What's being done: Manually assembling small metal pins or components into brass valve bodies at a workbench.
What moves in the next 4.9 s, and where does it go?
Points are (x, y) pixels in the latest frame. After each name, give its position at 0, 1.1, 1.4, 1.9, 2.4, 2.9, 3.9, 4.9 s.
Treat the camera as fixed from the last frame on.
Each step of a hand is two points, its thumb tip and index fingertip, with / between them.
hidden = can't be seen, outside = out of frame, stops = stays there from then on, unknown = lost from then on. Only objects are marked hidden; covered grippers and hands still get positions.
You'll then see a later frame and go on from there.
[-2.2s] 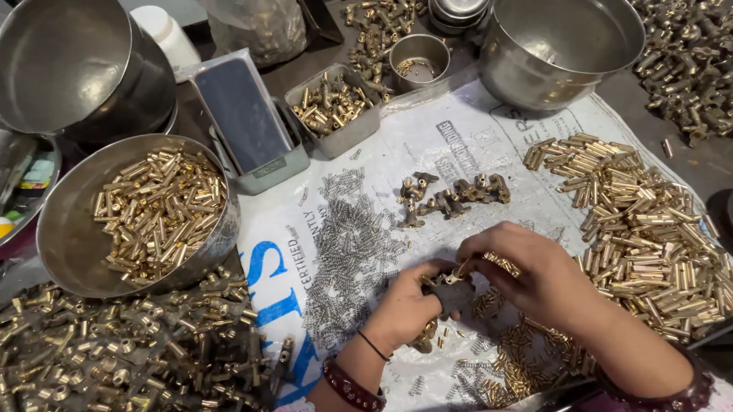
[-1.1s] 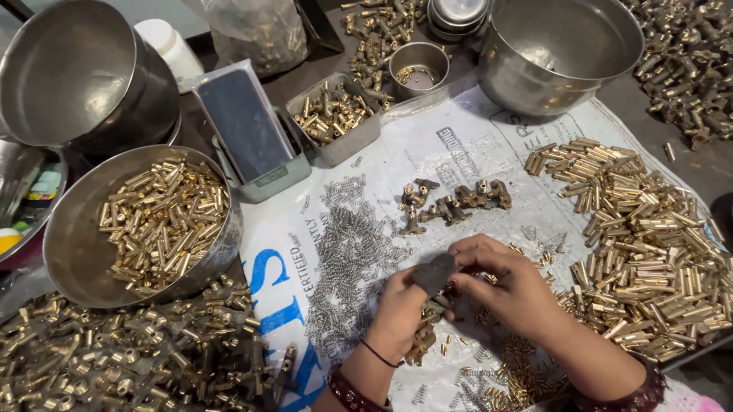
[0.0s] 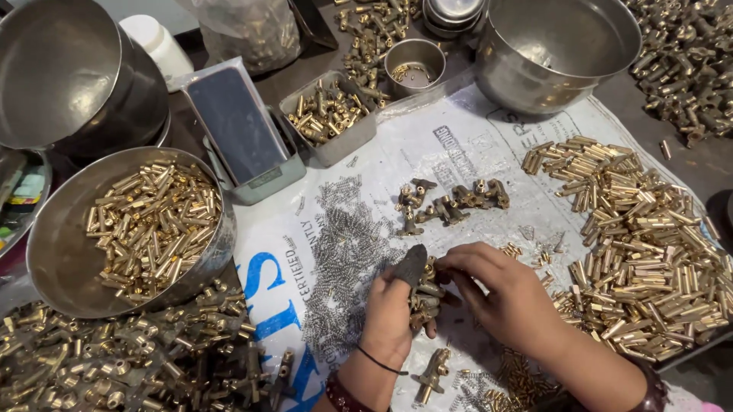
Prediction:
first handful of brass valve bodies: (425, 298) (402, 270) (408, 280) (428, 305) (417, 296) hidden hidden hidden
brass valve body: (432, 375) (432, 375) (417, 406) (440, 299) hidden hidden hidden hidden
second handful of brass valve bodies: hidden hidden hidden hidden hidden hidden (421, 292) (455, 284)
left hand: (413, 262)/(429, 271) (372, 246)/(411, 238) (392, 253)/(418, 253) (411, 262)/(438, 265) (419, 280)/(426, 261) (231, 331)/(204, 292) (447, 300)/(426, 268) (467, 297)/(470, 276)
right hand: (456, 280)/(445, 263) (445, 359)/(427, 326) outside/(421, 396) (478, 309)/(478, 289) (462, 243)/(442, 210) (479, 235)/(467, 214) (500, 294)/(480, 268) (497, 289)/(496, 258)

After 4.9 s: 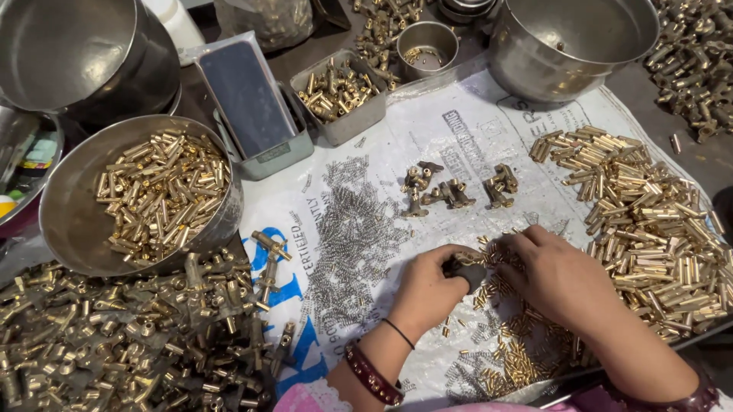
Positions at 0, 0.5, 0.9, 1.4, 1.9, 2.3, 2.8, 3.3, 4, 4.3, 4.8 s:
second handful of brass valve bodies: (460, 263) (455, 258) (454, 264) (426, 253) (434, 259) (444, 278) (445, 280) (448, 266) (446, 264) (445, 263) (453, 271)
brass cylindrical pin: hidden hidden hidden hidden hidden hidden hidden hidden (518, 234) (473, 255) (469, 252)
left hand: (472, 276)/(476, 256) (466, 273)/(473, 247) (472, 271)/(468, 254) (433, 272)/(451, 241) (442, 280)/(456, 251) (460, 296)/(462, 271) (462, 297)/(463, 276) (464, 276)/(472, 258) (462, 280)/(470, 262) (457, 280)/(462, 257) (458, 288)/(461, 257)
right hand: (501, 269)/(502, 239) (503, 269)/(491, 248) (540, 246)/(545, 237) (476, 321)/(460, 304) (473, 290)/(465, 276) (465, 280)/(465, 269) (462, 277)/(465, 273) (589, 244)/(588, 223) (521, 244)/(525, 228) (478, 266)/(470, 250) (486, 251)/(472, 234)

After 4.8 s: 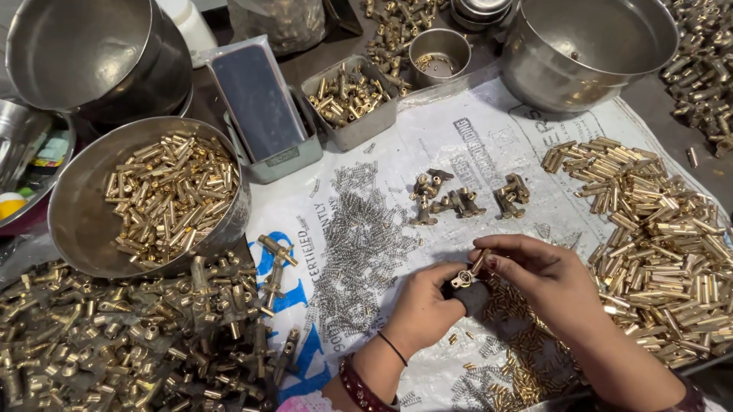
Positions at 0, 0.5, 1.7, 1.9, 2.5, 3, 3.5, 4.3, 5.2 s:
second handful of brass valve bodies: (462, 280) (453, 269) (461, 294) (459, 296) (451, 293) (443, 288) (447, 290) (451, 275) (451, 278)
brass valve body: (507, 205) (507, 205) (507, 205) (507, 205) (507, 205) (507, 205) (507, 205) (456, 270) hidden
left hand: (466, 298)/(470, 267) (460, 294)/(470, 258) (462, 285)/(473, 272) (465, 276)/(476, 289) (452, 257)/(468, 286) (435, 254)/(451, 273) (447, 261)/(458, 277) (457, 300)/(472, 268) (457, 302)/(468, 279)
right hand: (496, 261)/(482, 244) (499, 261)/(483, 244) (482, 289)/(479, 255) (507, 262)/(502, 234) (509, 259)/(508, 243) (465, 282)/(463, 268) (473, 285)/(478, 271) (483, 250)/(486, 229) (460, 290)/(437, 251)

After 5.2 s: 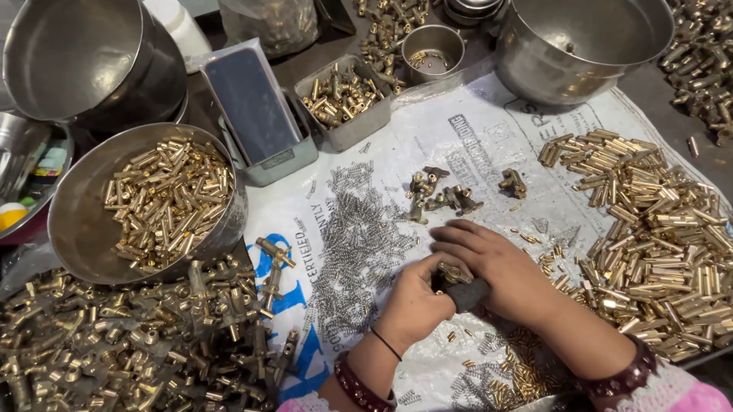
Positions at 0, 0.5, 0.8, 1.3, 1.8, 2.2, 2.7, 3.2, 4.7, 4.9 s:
second handful of brass valve bodies: (449, 276) (448, 279) (444, 274) (449, 273) (452, 271) (455, 274) (457, 274) (447, 271) (459, 285) (459, 288)
left hand: (455, 299)/(466, 277) (462, 299)/(468, 276) (471, 282)/(460, 268) (472, 288)/(473, 267) (472, 282)/(473, 262) (472, 283)/(474, 265) (469, 290)/(474, 269) (462, 284)/(471, 268) (470, 301)/(474, 274) (468, 303)/(476, 271)
right hand: (457, 287)/(432, 249) (515, 293)/(504, 265) (519, 288)/(515, 268) (519, 294)/(508, 273) (522, 291)/(515, 271) (531, 261)/(531, 247) (555, 325)/(546, 303) (508, 333)/(493, 313) (505, 279)/(493, 271) (491, 290)/(483, 276)

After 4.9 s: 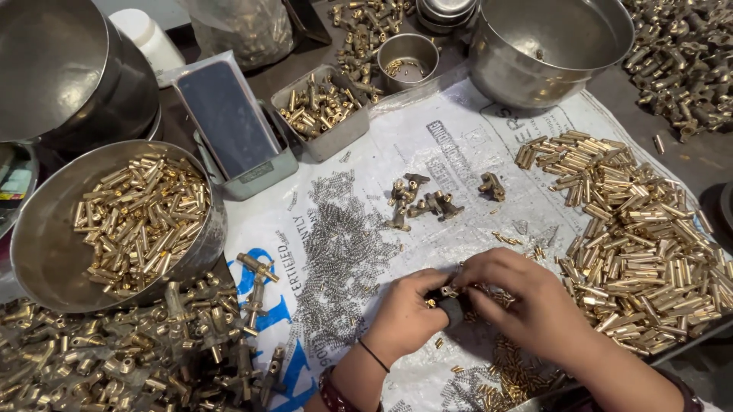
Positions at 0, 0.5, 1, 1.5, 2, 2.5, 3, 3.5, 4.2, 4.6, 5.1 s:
second handful of brass valve bodies: (442, 294) (433, 285) (435, 283) (435, 292) (434, 304) (426, 299) (428, 307) (428, 309) (415, 276) (438, 298) (430, 283)
brass valve body: (491, 187) (491, 187) (491, 187) (491, 187) (491, 187) (491, 187) (491, 187) (485, 187) (418, 265) hidden hidden
brass cylindrical pin: hidden hidden (459, 256) (444, 282) hidden hidden hidden hidden hidden hidden hidden
left hand: (451, 309)/(458, 276) (456, 292)/(461, 272) (454, 292)/(452, 268) (449, 309)/(457, 287) (437, 271)/(448, 300) (423, 259)/(446, 295) (414, 277)/(423, 286) (437, 277)/(449, 303) (438, 279)/(442, 270) (460, 310)/(463, 286) (456, 290)/(464, 275)
right hand: (474, 295)/(465, 281) (566, 192)/(559, 179) (472, 256)/(462, 237) (456, 276)/(455, 266) (498, 216)/(490, 201) (473, 254)/(468, 241) (448, 297)/(447, 282) (485, 209)/(486, 185) (452, 326)/(450, 304) (462, 290)/(461, 272) (549, 192)/(545, 174)

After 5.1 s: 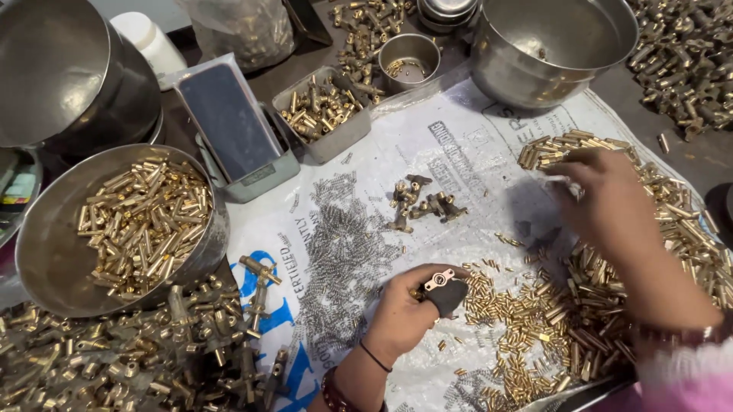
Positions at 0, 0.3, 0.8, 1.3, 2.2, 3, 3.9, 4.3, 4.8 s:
second handful of brass valve bodies: (433, 285) (426, 288) (445, 296) (438, 295) (427, 300) (429, 309) (432, 285) (439, 283) (443, 302)
brass cylindrical pin: hidden (552, 171) (460, 282) (454, 287) hidden hidden hidden hidden hidden
left hand: (459, 292)/(467, 277) (452, 294)/(461, 276) (465, 313)/(461, 298) (456, 313)/(463, 302) (426, 256)/(449, 287) (428, 277)/(443, 285) (454, 289)/(459, 271) (453, 304)/(454, 258) (461, 307)/(460, 277)
right hand: (554, 193)/(550, 174) (559, 185)/(562, 172) (470, 277)/(460, 275) (465, 280)/(455, 281) (473, 282)/(472, 265) (460, 291)/(465, 278) (403, 214)/(400, 202) (397, 193)/(391, 182) (472, 295)/(468, 271)

